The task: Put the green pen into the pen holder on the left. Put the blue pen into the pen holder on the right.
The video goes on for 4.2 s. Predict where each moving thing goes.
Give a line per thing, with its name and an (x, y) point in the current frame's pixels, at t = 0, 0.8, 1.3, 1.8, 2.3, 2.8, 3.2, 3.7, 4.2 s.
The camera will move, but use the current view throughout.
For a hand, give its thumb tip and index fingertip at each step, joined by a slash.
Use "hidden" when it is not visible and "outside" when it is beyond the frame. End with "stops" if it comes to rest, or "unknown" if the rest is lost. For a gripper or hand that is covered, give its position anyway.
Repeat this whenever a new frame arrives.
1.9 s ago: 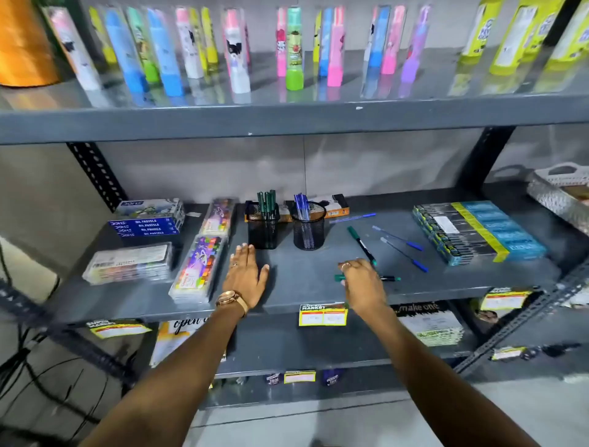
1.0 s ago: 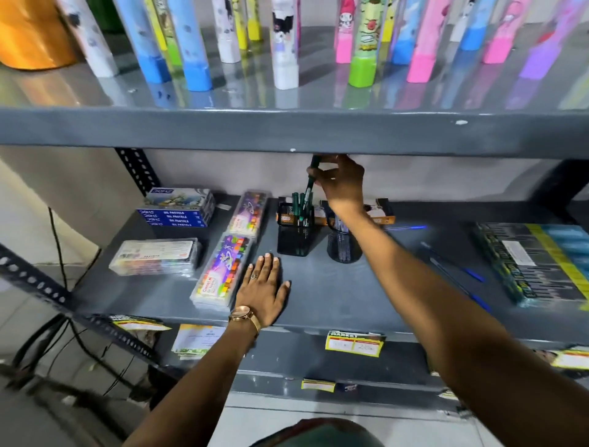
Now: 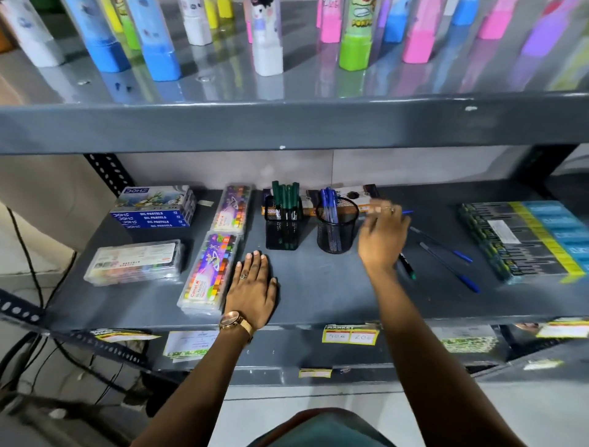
green pen: (402, 260) (378, 231) (278, 190) (280, 210) hidden hidden hidden hidden hidden
blue pen: (450, 267) (450, 267) (450, 267) (450, 267) (450, 267) (397, 268) (356, 279) (375, 267) (342, 195)
right hand: (374, 215)/(378, 212) (393, 210)/(391, 182) (281, 179)/(282, 152) (283, 199)/(280, 175) (394, 224)/(398, 214) (373, 262)/(377, 267) (354, 266)/(362, 265) (382, 254)/(385, 239) (346, 190)/(342, 159)

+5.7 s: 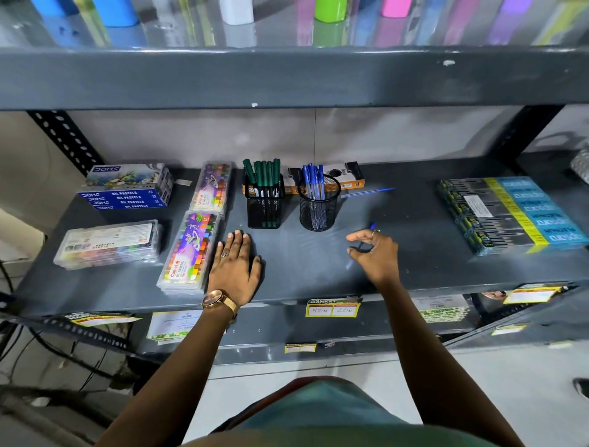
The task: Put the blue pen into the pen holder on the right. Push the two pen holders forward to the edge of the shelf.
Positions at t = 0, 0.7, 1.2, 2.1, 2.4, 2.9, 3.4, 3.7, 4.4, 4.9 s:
blue pen: (362, 245) (364, 188) (323, 187) hidden hidden hidden hidden hidden hidden hidden
blue pen: (368, 193) (368, 193) (368, 193) (367, 190) (357, 208) (360, 234) (360, 204) (331, 152) (312, 188) hidden
left hand: (257, 257)/(245, 233) (256, 256)/(245, 232) (256, 256)/(244, 231) (256, 255)/(244, 232) (256, 255)/(244, 231) (257, 255)/(245, 231) (262, 254)/(244, 230) (263, 255)/(244, 229) (264, 255)/(244, 229) (288, 216)/(230, 192)
right hand: (349, 251)/(347, 241) (371, 177)/(376, 154) (321, 183)/(323, 160) (341, 201)/(349, 201) (346, 207)/(350, 223) (353, 228)/(368, 219) (367, 192)/(371, 177) (340, 140)/(344, 128) (313, 181)/(324, 160) (299, 219)/(345, 192)

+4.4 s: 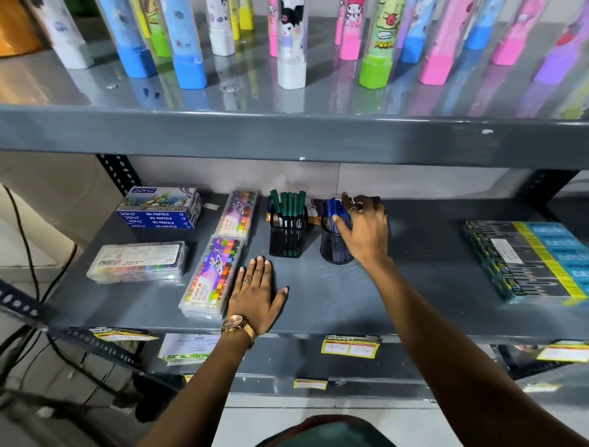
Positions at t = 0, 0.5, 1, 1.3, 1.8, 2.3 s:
square black mesh pen holder: (288, 235) (289, 230) (292, 239) (292, 265) (292, 301) (293, 296)
round black mesh pen holder: (338, 241) (341, 234) (343, 247) (348, 273) (355, 304) (353, 300)
left hand: (284, 285)/(265, 257) (310, 247)/(256, 219) (311, 255)/(282, 232) (314, 285)/(280, 260) (318, 320)/(282, 289) (319, 320)/(283, 284)
right hand: (337, 215)/(348, 196) (321, 251)/(368, 227) (323, 257)/(357, 236) (326, 286)/(363, 265) (330, 320)/(366, 295) (326, 318)/(367, 294)

